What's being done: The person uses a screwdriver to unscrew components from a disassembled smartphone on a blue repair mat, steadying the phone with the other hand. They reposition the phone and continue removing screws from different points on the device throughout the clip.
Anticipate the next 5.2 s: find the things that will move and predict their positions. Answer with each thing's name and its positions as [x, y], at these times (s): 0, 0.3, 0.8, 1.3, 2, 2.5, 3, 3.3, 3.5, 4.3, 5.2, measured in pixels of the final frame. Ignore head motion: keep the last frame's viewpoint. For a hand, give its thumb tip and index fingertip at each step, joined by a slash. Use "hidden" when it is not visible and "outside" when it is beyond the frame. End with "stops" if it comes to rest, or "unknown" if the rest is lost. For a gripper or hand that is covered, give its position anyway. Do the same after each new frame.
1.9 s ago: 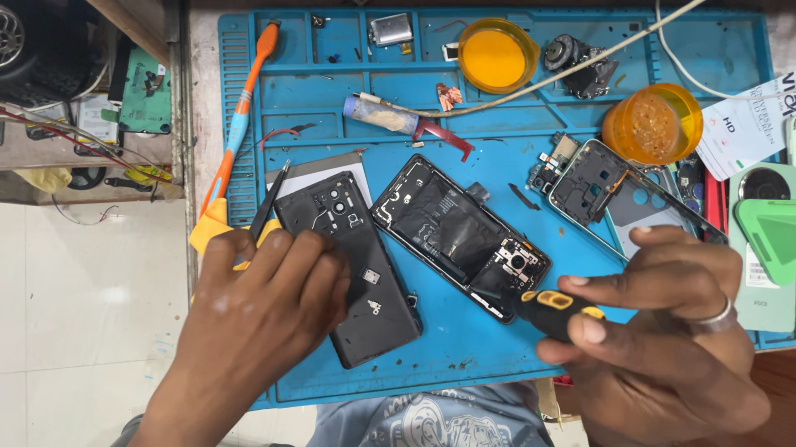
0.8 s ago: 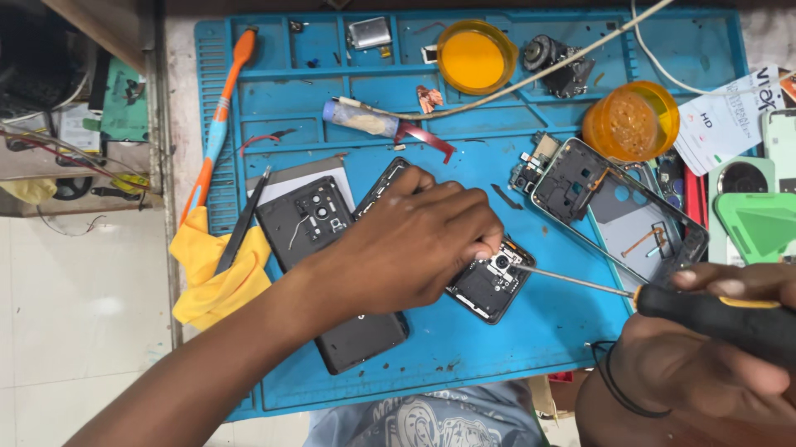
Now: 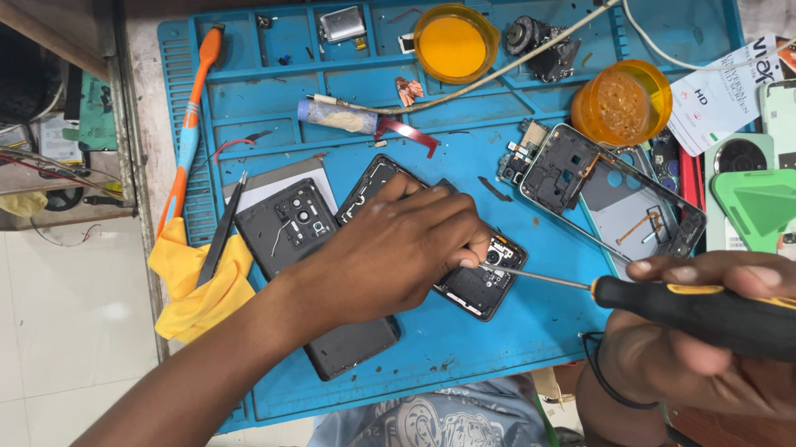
black and yellow screwdriver: [659, 303] [630, 294] [625, 334] [604, 314] [544, 288] [540, 280] [540, 280] [542, 279] [543, 276] [538, 277] [510, 288]
left hand: [473, 262]/[466, 254] [453, 253]/[453, 251] [461, 263]/[461, 264] [456, 263]/[459, 266] [426, 268]/[451, 261] [427, 263]/[449, 259] [429, 264]/[451, 260] [432, 263]/[450, 258] [430, 263]/[450, 256] [431, 262]/[448, 257] [458, 275]/[466, 265]
right hand: [705, 338]/[760, 295] [629, 317]/[779, 281] [787, 419]/[686, 357] [667, 369]/[707, 311] [531, 298]/[600, 285] [528, 291]/[589, 271] [532, 292]/[591, 269] [540, 288]/[597, 269] [545, 284]/[598, 263] [534, 285]/[588, 270] [501, 323]/[539, 297]

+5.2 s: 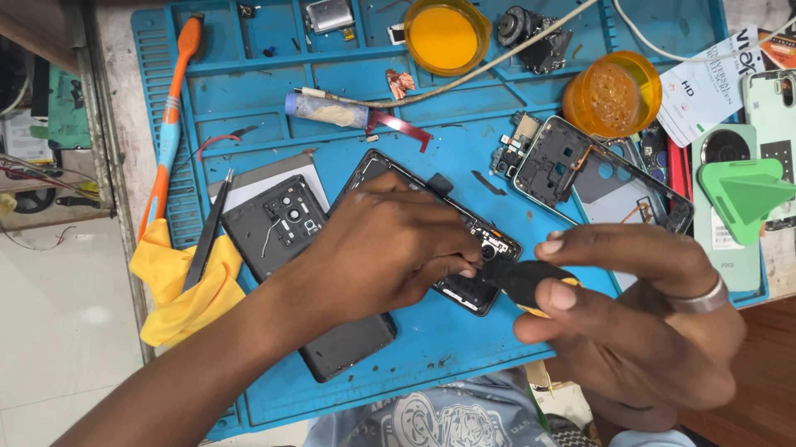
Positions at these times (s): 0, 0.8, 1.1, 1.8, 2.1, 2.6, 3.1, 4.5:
black and yellow screwdriver: [520, 281] [526, 286] [526, 276] [527, 284] [534, 281] [530, 281] [538, 280] [534, 298]
left hand: [462, 269]/[470, 258] [465, 270]/[474, 257] [439, 269]/[475, 259] [476, 274]/[473, 263] [443, 275]/[483, 260] [473, 271]/[473, 255] [458, 266]/[489, 254] [462, 264]/[461, 247]
right hand: [511, 316]/[551, 288] [498, 332]/[554, 287] [564, 329]/[575, 276] [522, 357]/[575, 298] [552, 328]/[576, 295] [528, 330]/[575, 285] [558, 311]/[580, 285] [503, 329]/[612, 318]

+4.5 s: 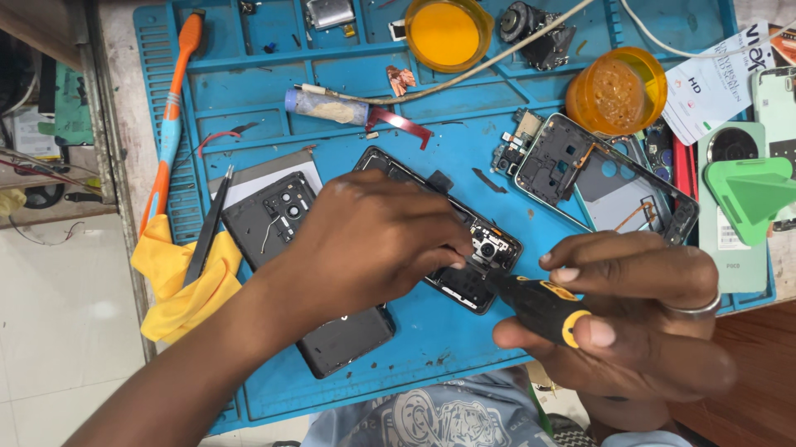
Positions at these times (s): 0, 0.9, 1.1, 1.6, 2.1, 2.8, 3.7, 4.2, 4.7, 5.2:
black and yellow screwdriver: [525, 300] [541, 279] [597, 299] [612, 288] [649, 292] [664, 286] [639, 325] [571, 323] [614, 318] [599, 324]
left hand: [456, 264]/[456, 247] [401, 249]/[385, 223] [295, 328]/[305, 311] [285, 338]/[311, 307] [298, 344]/[316, 309] [481, 250]/[468, 238] [449, 258]/[484, 240] [445, 234]/[463, 225] [460, 232]/[470, 218] [459, 251]/[467, 236]
right hand: [494, 330]/[600, 321] [527, 307]/[616, 289] [592, 296]/[658, 262] [608, 287]/[653, 250] [676, 310]/[728, 266] [700, 333]/[774, 297] [687, 364]/[766, 321] [583, 355]/[658, 342] [637, 355]/[689, 318] [669, 375]/[740, 370]

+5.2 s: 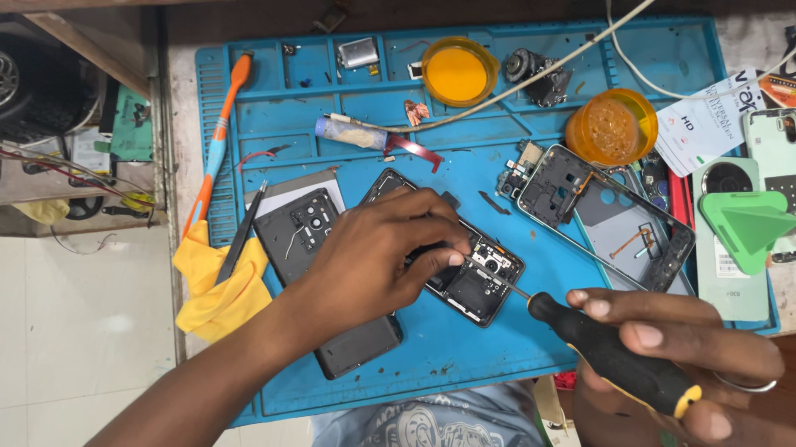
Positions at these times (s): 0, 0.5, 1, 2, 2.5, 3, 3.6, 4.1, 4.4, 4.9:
black and yellow screwdriver: [575, 329] [580, 350] [529, 344] [521, 332] [552, 318] [552, 316] [557, 312] [554, 315] [553, 319] [549, 323]
left hand: [453, 262]/[460, 249] [446, 302]/[454, 292] [443, 344]/[464, 335] [457, 330]/[460, 322] [474, 312]/[478, 307] [471, 309]/[482, 305] [474, 306]/[484, 302] [475, 308]/[480, 301] stops
right hand: [639, 379]/[693, 368] [692, 395]/[624, 333] [549, 352]/[613, 350] [526, 335]/[578, 325] [561, 327]/[622, 312] [552, 322]/[615, 310] [559, 317]/[619, 304] [560, 320]/[624, 312] [554, 323]/[620, 316] [549, 338]/[611, 327]

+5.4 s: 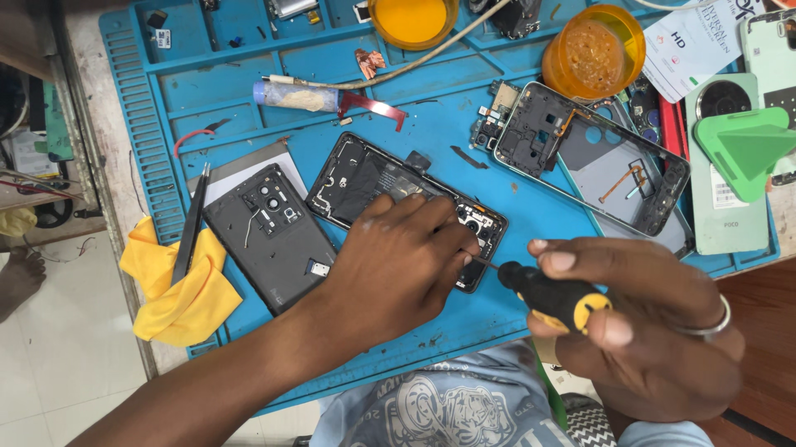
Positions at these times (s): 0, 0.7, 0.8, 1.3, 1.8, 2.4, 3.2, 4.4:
black and yellow screwdriver: [537, 289] [568, 315] [572, 344] [538, 390] [528, 366] [528, 363] [540, 356] [524, 350]
left hand: [460, 262]/[463, 254] [470, 286]/[474, 259] [478, 299]/[482, 249] [488, 289]/[486, 208] [485, 276]/[486, 202] [482, 277]/[484, 204] [486, 275]/[483, 207] [482, 274]/[447, 244]
right hand: [528, 311]/[615, 314] [581, 325]/[592, 271] [576, 382]/[622, 324] [581, 411]/[585, 404] [570, 396]/[559, 378] [568, 395]/[562, 383] [589, 390]/[592, 376] [557, 385]/[564, 367]

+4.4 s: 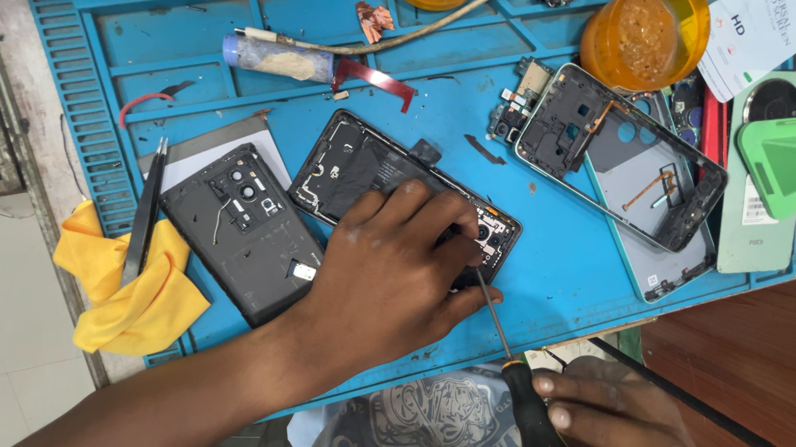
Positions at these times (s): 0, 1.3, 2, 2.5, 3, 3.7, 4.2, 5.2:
black and yellow screwdriver: [519, 376] [524, 384] [543, 376] [604, 334] [598, 333] [635, 352] [623, 230] [600, 239]
left hand: [487, 309]/[450, 271] [487, 313]/[465, 267] [485, 310]/[467, 256] [477, 305]/[474, 253] [470, 316]/[476, 254] [476, 299]/[481, 261] [459, 342]/[485, 268] [460, 335]/[474, 267]
right hand: [550, 416]/[562, 403] [553, 423]/[565, 408] [606, 433]/[594, 403] [686, 343]/[654, 317] [701, 332]/[627, 315] [714, 375]/[671, 333] [654, 267]/[729, 198] [637, 264]/[725, 195]

